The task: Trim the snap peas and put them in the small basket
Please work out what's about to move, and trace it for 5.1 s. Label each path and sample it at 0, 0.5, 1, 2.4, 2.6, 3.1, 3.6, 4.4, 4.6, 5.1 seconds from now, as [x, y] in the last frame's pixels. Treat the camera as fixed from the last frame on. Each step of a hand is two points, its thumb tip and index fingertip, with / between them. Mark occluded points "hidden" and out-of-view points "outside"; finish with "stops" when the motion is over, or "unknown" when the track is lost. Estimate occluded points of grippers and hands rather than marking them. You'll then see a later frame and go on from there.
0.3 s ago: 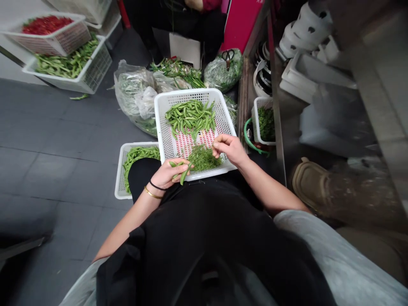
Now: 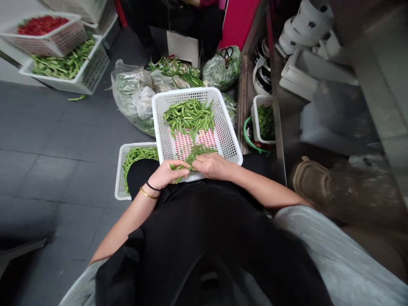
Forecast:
handful of green snap peas: [177, 170] [145, 154] [158, 155] [175, 170] [178, 172] [163, 159] [155, 158] [165, 156] [174, 152] [178, 163]
green snap pea: hidden hidden hidden hidden hidden hidden [190, 135] [189, 144] [186, 150] [188, 157]
left hand: [190, 173]/[191, 171] [152, 143]/[154, 148] [167, 149]/[170, 144] [187, 165]/[186, 163] [190, 167]/[188, 170] [164, 150]/[165, 152] [164, 150]/[164, 153] [180, 153]/[178, 153] [187, 149]/[181, 151] [189, 156]/[187, 158]
right hand: [193, 169]/[197, 170] [194, 158]/[195, 162] [190, 132]/[190, 130] [208, 144]/[208, 146] [193, 167]/[193, 166] [187, 162]/[190, 164] [189, 137]/[192, 134] [194, 146]/[195, 146] [191, 154]/[192, 154] [193, 153]/[196, 157]

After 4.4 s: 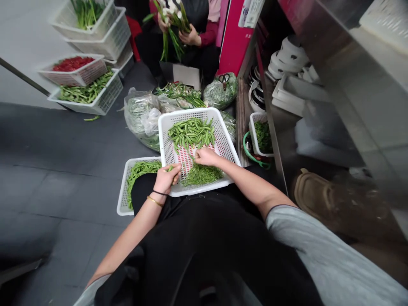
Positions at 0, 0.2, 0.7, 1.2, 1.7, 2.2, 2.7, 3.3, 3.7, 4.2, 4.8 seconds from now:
handful of green snap peas: [170, 170] [178, 166] [182, 176] [186, 175] [165, 167] [179, 168] [183, 180] [180, 181] [180, 181] [176, 177] [175, 175]
green snap pea: [193, 158] [190, 164] [191, 171] [191, 170] hidden hidden hidden hidden hidden hidden hidden
green snap pea: hidden hidden hidden hidden [200, 149] [190, 162] [188, 179] [188, 176] [187, 174] [180, 170] [178, 176]
left hand: [184, 167]/[182, 167] [190, 163]/[185, 165] [192, 170]/[190, 171] [196, 173]/[193, 173] [164, 158]/[166, 158] [188, 163]/[185, 162] [192, 173]/[193, 172] [192, 181]/[191, 178] [188, 174]/[188, 177] [180, 165]/[182, 170] [178, 164]/[177, 167]
right hand: [197, 161]/[198, 161] [194, 168]/[195, 168] [196, 167]/[198, 171] [193, 171]/[195, 171] [200, 153]/[205, 154] [193, 169]/[197, 167] [191, 181]/[192, 184] [191, 177]/[196, 178] [189, 170]/[192, 179] [186, 168]/[193, 175] [188, 171]/[184, 161]

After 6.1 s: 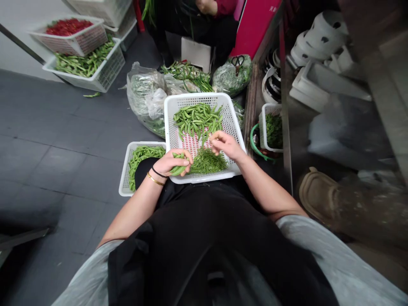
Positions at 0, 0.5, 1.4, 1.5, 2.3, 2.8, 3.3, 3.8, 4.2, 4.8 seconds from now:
handful of green snap peas: [178, 166] [180, 169] [159, 145] [165, 144] [184, 147] [185, 165] [173, 151] [183, 160] [174, 149] [170, 155]
green snap pea: hidden hidden hidden hidden [195, 152] [195, 169] [188, 151] [192, 160] [182, 152] hidden
left hand: [190, 164]/[192, 162] [190, 167]/[194, 165] [161, 133]/[160, 133] [164, 134]/[162, 134] [196, 147]/[192, 146] [199, 161]/[198, 161] [185, 147]/[181, 146] [191, 164]/[190, 159] [182, 146]/[182, 140] [178, 148]/[176, 147]
right hand: [211, 141]/[211, 142] [206, 142]/[210, 147] [210, 155]/[209, 161] [205, 154]/[207, 158] [196, 154]/[201, 155] [199, 156]/[202, 159] [209, 146]/[208, 143] [199, 165]/[205, 167] [206, 155]/[207, 160] [207, 139]/[210, 141]

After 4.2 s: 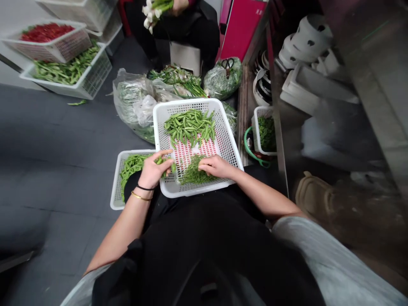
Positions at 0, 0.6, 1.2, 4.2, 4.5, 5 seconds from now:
handful of green snap peas: [164, 165] [160, 172] [173, 182] hidden hidden hidden
green snap pea: hidden [202, 143] [185, 184] hidden hidden hidden
green snap pea: hidden hidden hidden hidden [191, 153] [189, 168]
left hand: [173, 161]/[172, 153] [169, 164]/[167, 161] [186, 179]/[184, 172] [172, 157]/[173, 157] [193, 162]/[189, 158] [188, 169]/[186, 167]
right hand: [199, 168]/[200, 172] [200, 147]/[204, 148] [188, 170]/[190, 170] unknown

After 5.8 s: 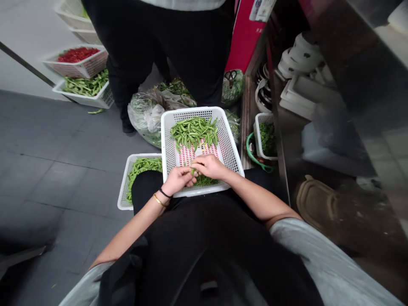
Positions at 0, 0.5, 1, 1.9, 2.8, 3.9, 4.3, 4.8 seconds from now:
green snap pea: [193, 171] [177, 162] [168, 161] hidden hidden hidden hidden hidden
green snap pea: hidden hidden hidden hidden hidden [207, 145] [187, 174] [189, 180]
left hand: [197, 176]/[195, 179] [183, 161]/[182, 160] [172, 161]/[173, 160] [189, 165]/[188, 167] [181, 165]/[179, 168] [177, 165]/[174, 163] [186, 166]/[187, 168] [188, 174]/[189, 179]
right hand: [192, 166]/[194, 172] [194, 159]/[195, 163] [197, 166]/[206, 166] [192, 168]/[194, 168] [192, 168]/[194, 170] [208, 147]/[209, 148] [192, 179]/[196, 178] [190, 170]/[192, 173]

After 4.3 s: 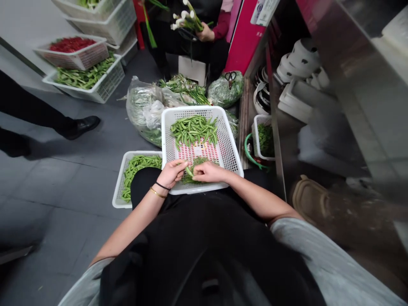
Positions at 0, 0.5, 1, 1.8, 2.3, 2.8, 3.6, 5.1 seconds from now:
green snap pea: [189, 172] [192, 177] [184, 176] [183, 166] [157, 159] hidden hidden hidden
green snap pea: hidden hidden hidden hidden hidden [206, 139] [186, 164] [192, 180]
left hand: [189, 163]/[190, 166] [192, 171]/[192, 177] [180, 170]/[178, 174] [182, 163]/[180, 171] [156, 149]/[159, 155] [176, 162]/[176, 165] [188, 168]/[184, 171] [193, 174]/[188, 169]
right hand: [194, 176]/[198, 176] [193, 167]/[195, 171] [194, 176]/[194, 175] [184, 163]/[189, 167] [190, 171]/[193, 171] [205, 141]/[209, 138] [188, 168]/[188, 161] [196, 181]/[197, 184]

